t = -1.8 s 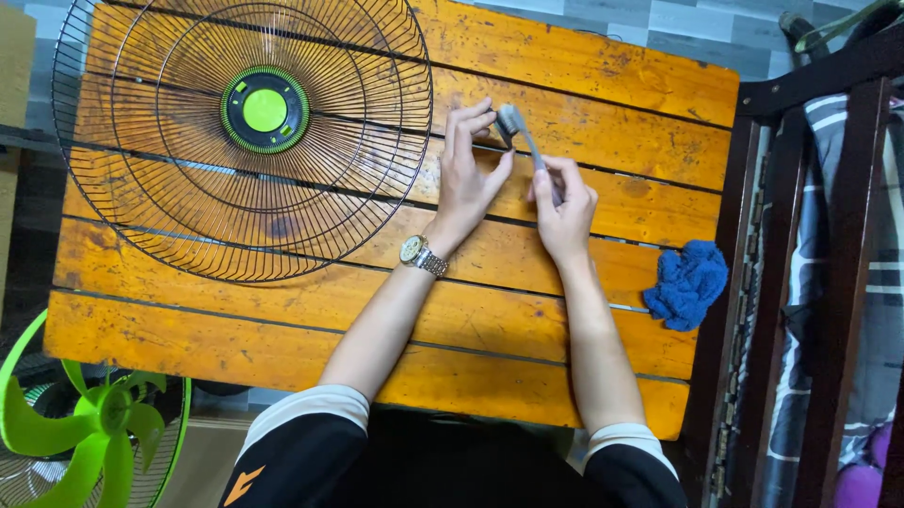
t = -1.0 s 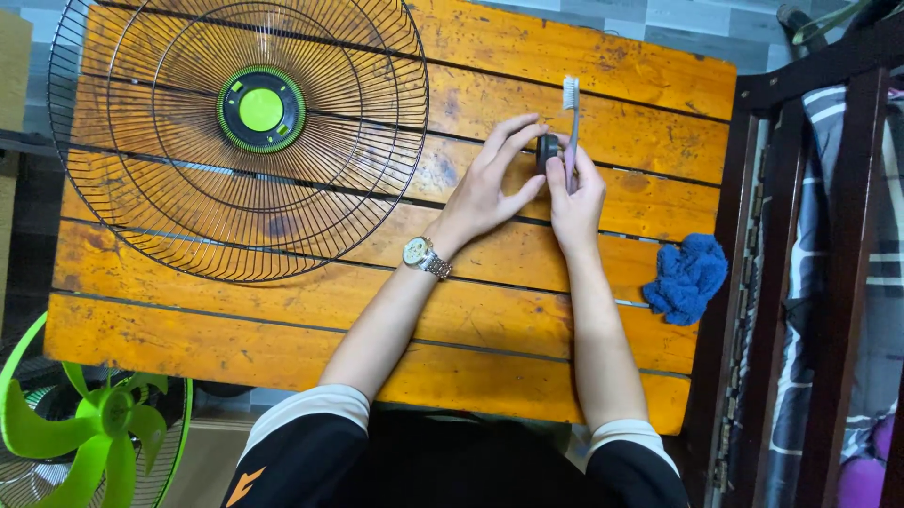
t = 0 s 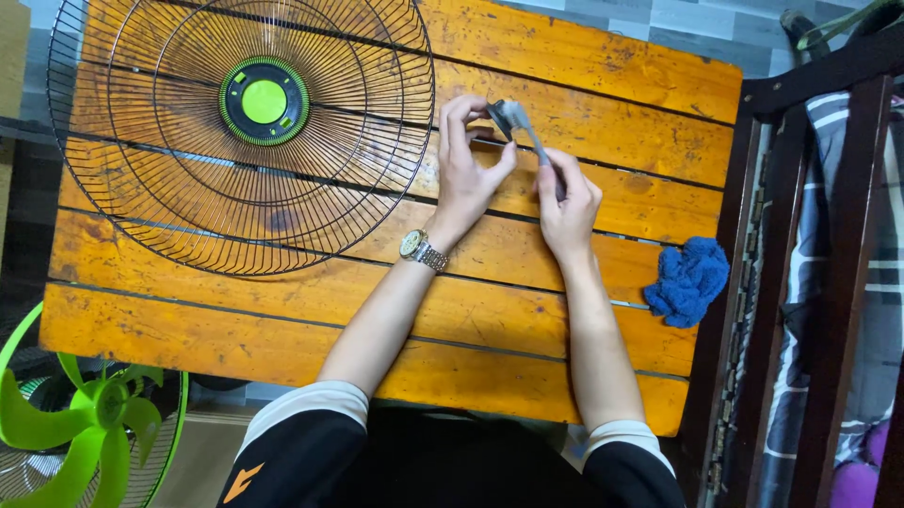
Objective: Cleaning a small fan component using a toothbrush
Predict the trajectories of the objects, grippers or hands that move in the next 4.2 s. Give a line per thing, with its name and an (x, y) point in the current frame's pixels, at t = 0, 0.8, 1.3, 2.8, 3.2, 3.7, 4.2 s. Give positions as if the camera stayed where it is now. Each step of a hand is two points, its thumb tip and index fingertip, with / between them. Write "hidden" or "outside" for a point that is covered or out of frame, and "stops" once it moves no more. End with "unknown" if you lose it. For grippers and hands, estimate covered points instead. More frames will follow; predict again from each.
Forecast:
purple and gray toothbrush: (541, 152) (550, 145) (564, 133) (535, 147) (543, 142) (548, 140) (551, 147)
left hand: (509, 142)/(481, 103) (521, 147)/(499, 105) (537, 133)/(503, 94) (492, 116)/(486, 102) (500, 116)/(492, 99) (495, 118)/(483, 107) (485, 114)/(476, 111)
right hand: (544, 166)/(536, 155) (554, 164)/(553, 153) (566, 156)/(568, 152) (535, 161)/(545, 161) (545, 156)/(552, 158) (551, 157)/(547, 159) (557, 157)/(549, 162)

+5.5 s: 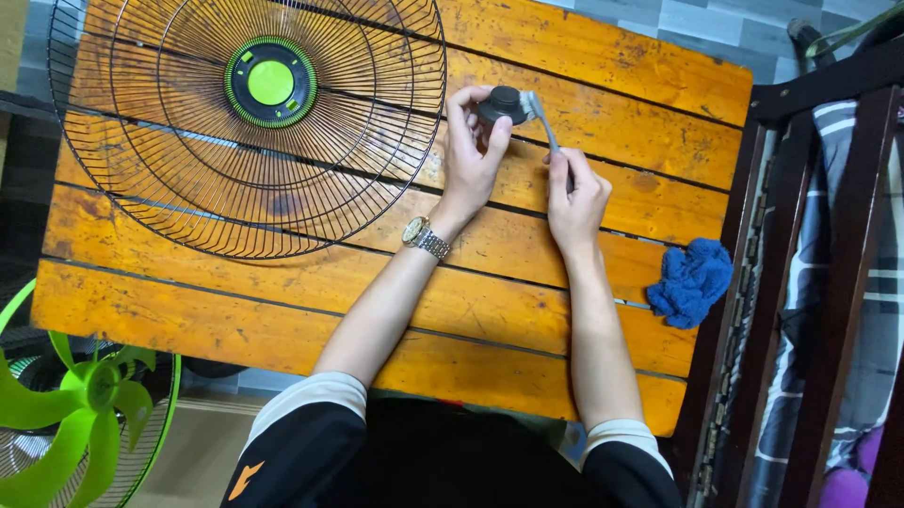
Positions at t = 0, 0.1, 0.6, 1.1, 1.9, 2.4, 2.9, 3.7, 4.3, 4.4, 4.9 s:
round black plastic fan cap: (504, 106) (505, 108) (498, 111) (493, 114) (491, 112) (505, 111) (513, 112) (523, 112) (556, 136) (557, 139) (526, 112)
purple and gray toothbrush: (552, 144) (553, 144) (549, 148) (541, 150) (538, 150) (569, 139) (566, 142) (573, 130) (595, 129) (596, 130) (571, 130)
left hand: (505, 121)/(487, 94) (506, 122)/(489, 95) (484, 118)/(488, 98) (479, 108)/(489, 102) (482, 107)/(493, 78) (516, 121)/(494, 97) (533, 130)/(510, 83) (539, 136)/(523, 95) (556, 167)/(548, 108) (550, 158)/(548, 113) (536, 131)/(520, 110)
right hand: (559, 156)/(547, 163) (559, 156)/(548, 163) (553, 160)/(543, 167) (546, 161)/(540, 164) (545, 161)/(538, 161) (575, 150)/(563, 155) (569, 151)/(559, 156) (576, 147)/(574, 147) (569, 146)/(575, 130) (573, 144)/(577, 128) (576, 146)/(560, 131)

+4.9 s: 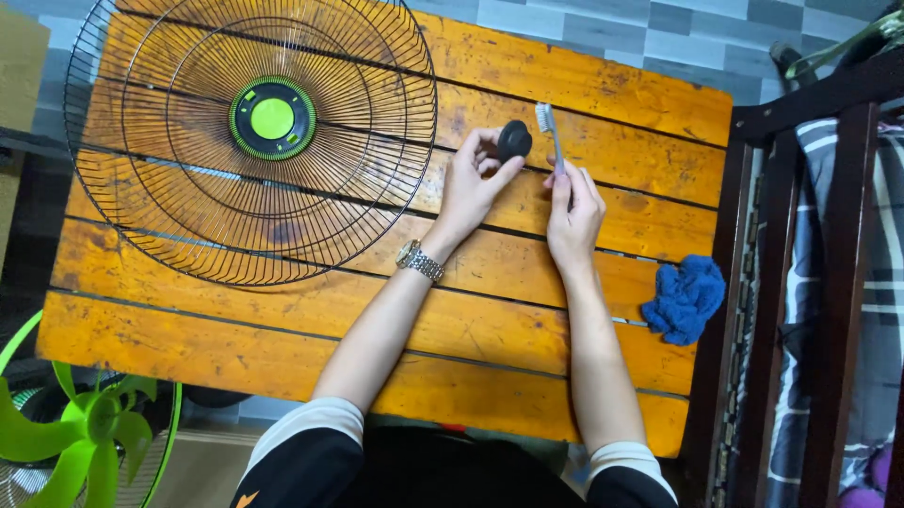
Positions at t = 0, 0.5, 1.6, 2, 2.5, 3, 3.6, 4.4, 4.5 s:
purple and gray toothbrush: (558, 158) (553, 161) (567, 172) (551, 175) (550, 182) (561, 178) (585, 178) (579, 175) (571, 175)
left hand: (524, 160)/(508, 140) (510, 154)/(497, 148) (501, 143)/(501, 136) (503, 142)/(497, 136) (509, 150)/(504, 145) (519, 155)/(514, 150) (505, 145)/(501, 139) (518, 154)/(505, 129) (523, 157)/(509, 137)
right hand: (563, 173)/(548, 159) (557, 177)/(553, 164) (564, 179)/(561, 168) (552, 189)/(543, 159) (551, 188)/(541, 156) (570, 178)/(552, 155) (604, 169)/(578, 164) (597, 174)/(575, 156) (587, 173)/(564, 154)

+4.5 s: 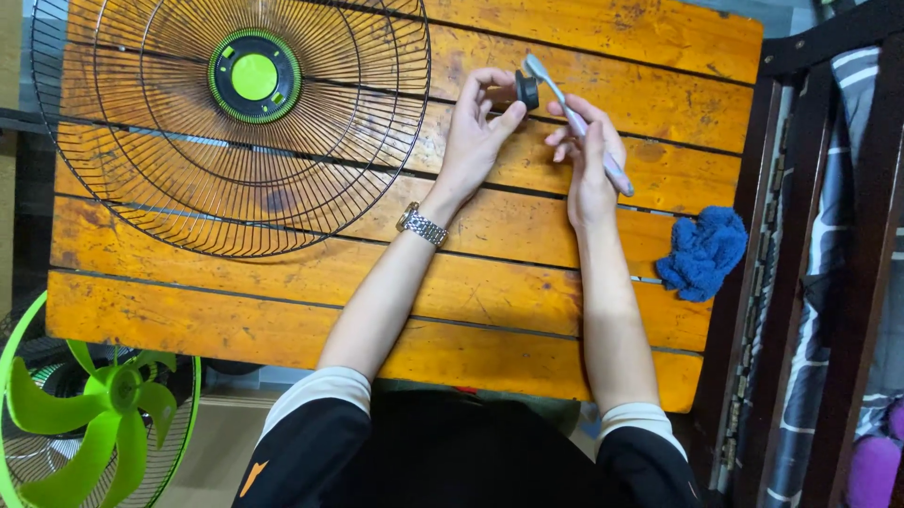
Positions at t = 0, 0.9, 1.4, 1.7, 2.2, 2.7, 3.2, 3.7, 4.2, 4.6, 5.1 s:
round black plastic fan cap: (525, 92) (509, 85) (520, 95) (515, 86) (517, 92) (516, 91) (520, 107) (519, 104) (522, 112) stops
purple and gray toothbrush: (578, 124) (593, 137) (583, 126) (580, 139) (584, 131) (589, 126) (600, 128) (566, 136) (559, 147) (570, 148) (584, 154)
left hand: (525, 106)/(509, 83) (506, 96)/(493, 83) (509, 98)/(497, 84) (503, 93)/(490, 80) (508, 94)/(496, 77) (515, 98)/(502, 87) (531, 129)/(523, 97) (528, 129)/(513, 78) (535, 138)/(517, 85) stops
right hand: (595, 121)/(570, 101) (615, 124)/(580, 124) (610, 118)/(575, 104) (607, 119)/(562, 123) (610, 118)/(573, 113) (613, 119)/(584, 109) (628, 115)/(605, 115) (573, 121)/(561, 123) (560, 131)/(549, 135) (575, 131)/(564, 139) (598, 137)/(581, 145)

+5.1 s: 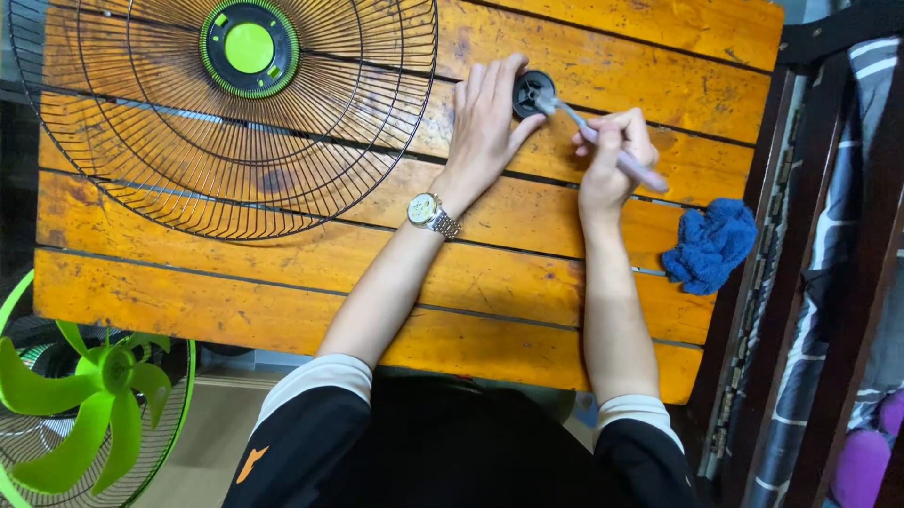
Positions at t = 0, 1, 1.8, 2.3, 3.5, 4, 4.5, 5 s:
purple and gray toothbrush: (597, 140) (596, 140) (592, 132) (593, 134) (593, 124) (588, 109) (595, 124) (584, 127)
left hand: (545, 118)/(526, 61) (535, 117)/(528, 62) (535, 120)/(525, 57) (536, 122)/(525, 59) (481, 138)/(439, 92) (417, 152)/(392, 127) (545, 124)/(516, 57) (538, 117)/(520, 56)
right hand: (613, 122)/(594, 131) (612, 125)/(591, 134) (603, 114)/(587, 121) (603, 115)/(586, 125) (592, 107)/(577, 120) (602, 93)/(591, 98) (617, 105)/(592, 108) (586, 107)/(573, 111)

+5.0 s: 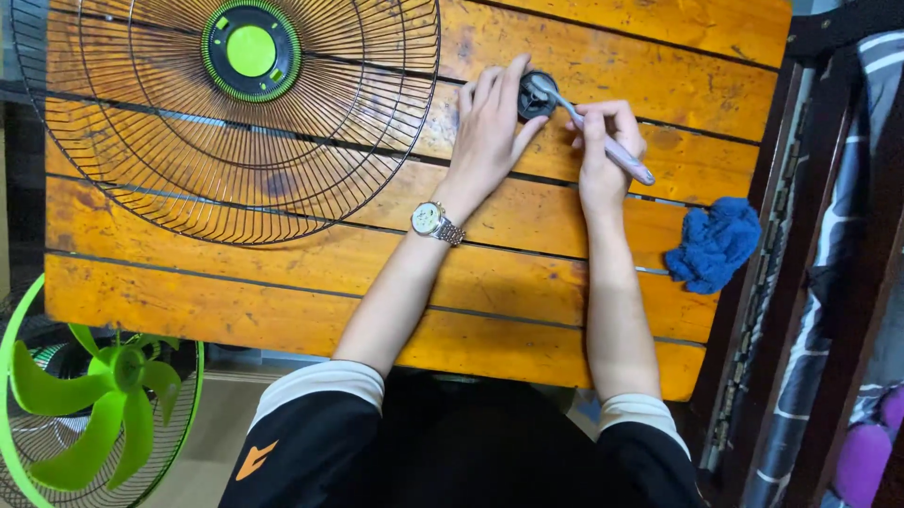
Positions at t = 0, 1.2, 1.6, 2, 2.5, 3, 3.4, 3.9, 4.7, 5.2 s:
purple and gray toothbrush: (592, 128) (616, 128) (633, 129) (604, 128) (608, 132) (613, 134) (600, 132) (603, 134) (594, 146) (588, 142)
left hand: (545, 117)/(526, 57) (545, 118)/(527, 63) (548, 108)/(521, 59) (549, 111)/(523, 62) (546, 121)/(523, 63) (540, 121)/(527, 66) (536, 119)/(526, 59) (541, 119)/(522, 67) (542, 123)/(513, 72) (540, 126)/(527, 77)
right hand: (593, 109)/(580, 112) (628, 104)/(611, 113) (661, 107)/(639, 121) (614, 109)/(600, 115) (623, 108)/(604, 123) (624, 107)/(611, 126) (605, 107)/(593, 127) (610, 106)/(597, 124) (593, 119)/(582, 140) (587, 114)/(582, 141)

